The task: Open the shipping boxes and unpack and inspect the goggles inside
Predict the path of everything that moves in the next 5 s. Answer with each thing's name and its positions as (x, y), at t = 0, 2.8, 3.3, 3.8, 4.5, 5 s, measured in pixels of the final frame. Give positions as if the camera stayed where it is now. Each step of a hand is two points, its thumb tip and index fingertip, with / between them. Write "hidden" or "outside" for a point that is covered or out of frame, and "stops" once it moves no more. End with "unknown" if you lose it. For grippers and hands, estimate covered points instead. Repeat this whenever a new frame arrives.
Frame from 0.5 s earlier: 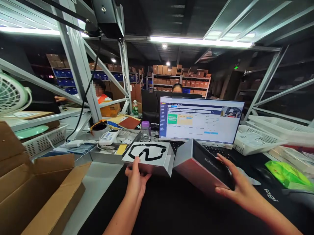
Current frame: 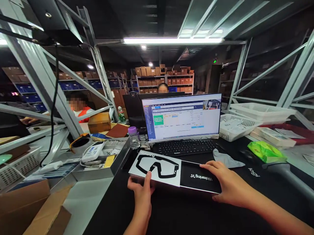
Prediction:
white box sleeve with goggles print: (156, 170) (187, 193) stops
black computer mouse: (247, 155) (241, 152) (240, 153) (240, 153) (243, 153) (243, 153)
left hand: (150, 169)/(134, 173) (174, 153)/(172, 148) (171, 157)/(169, 151) (171, 158)/(169, 152) (170, 157)/(170, 150) (171, 154)/(167, 149)
right hand: (217, 197)/(200, 166) (236, 151)/(235, 148) (236, 152)/(236, 149) (236, 152)/(236, 149) (204, 149)/(202, 145) (175, 150)/(177, 145)

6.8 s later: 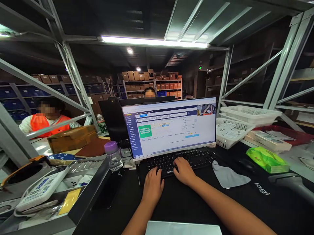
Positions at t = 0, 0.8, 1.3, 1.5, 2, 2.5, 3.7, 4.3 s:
right hand: (176, 168)/(174, 166) (179, 165)/(173, 166) (174, 168)/(169, 160) (173, 168)/(169, 163) (175, 169)/(170, 160) (190, 157)/(188, 155) (191, 167)/(187, 163) (179, 170)/(177, 167)

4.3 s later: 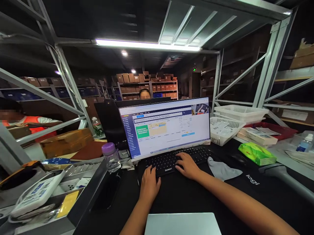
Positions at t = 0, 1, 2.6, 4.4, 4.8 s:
white box sleeve with goggles print: (183, 225) (183, 225) (183, 225) (183, 186) (179, 182)
left hand: (156, 177)/(155, 167) (156, 177)/(155, 169) (155, 177)/(155, 167) (169, 165)/(178, 172) (164, 163)/(174, 170)
right hand: (176, 167)/(174, 164) (168, 169)/(166, 167) (184, 153)/(183, 153) (232, 158)/(227, 151) (231, 158)/(227, 152)

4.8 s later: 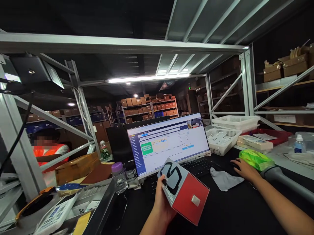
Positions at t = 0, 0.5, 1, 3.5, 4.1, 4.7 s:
white box sleeve with goggles print: (182, 189) (175, 182) (185, 189) (213, 208) (208, 214) (208, 214)
gray handheld barcode scanner: (285, 180) (285, 180) (288, 181) (273, 178) stops
left hand: (167, 173)/(176, 178) (163, 173)/(170, 174) (185, 191)/(168, 164) (211, 218)/(207, 212) (162, 189)/(160, 183) (166, 195)/(163, 185)
right hand: (235, 167)/(230, 162) (239, 156)/(237, 150) (274, 180)/(283, 184) (235, 168)/(232, 160) (236, 168)/(232, 163) (236, 168)/(232, 163)

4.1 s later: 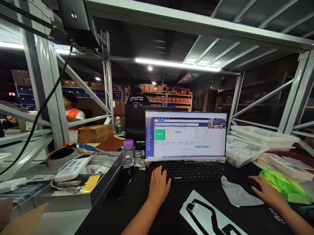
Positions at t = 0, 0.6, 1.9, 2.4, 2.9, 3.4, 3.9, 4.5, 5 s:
left hand: (166, 178)/(166, 171) (169, 185)/(167, 174) (169, 185)/(168, 175) (168, 183)/(167, 174) (168, 184)/(167, 174) (167, 183)/(167, 174) (166, 173)/(161, 163) (166, 176)/(166, 166) (166, 180)/(169, 184)

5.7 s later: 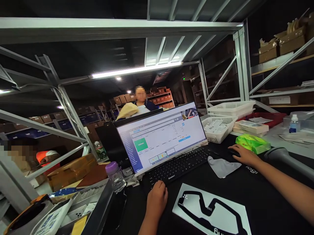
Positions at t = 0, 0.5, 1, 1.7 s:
left hand: (163, 188)/(165, 189) (163, 188)/(166, 191) (163, 189)/(166, 191) (157, 183)/(155, 176)

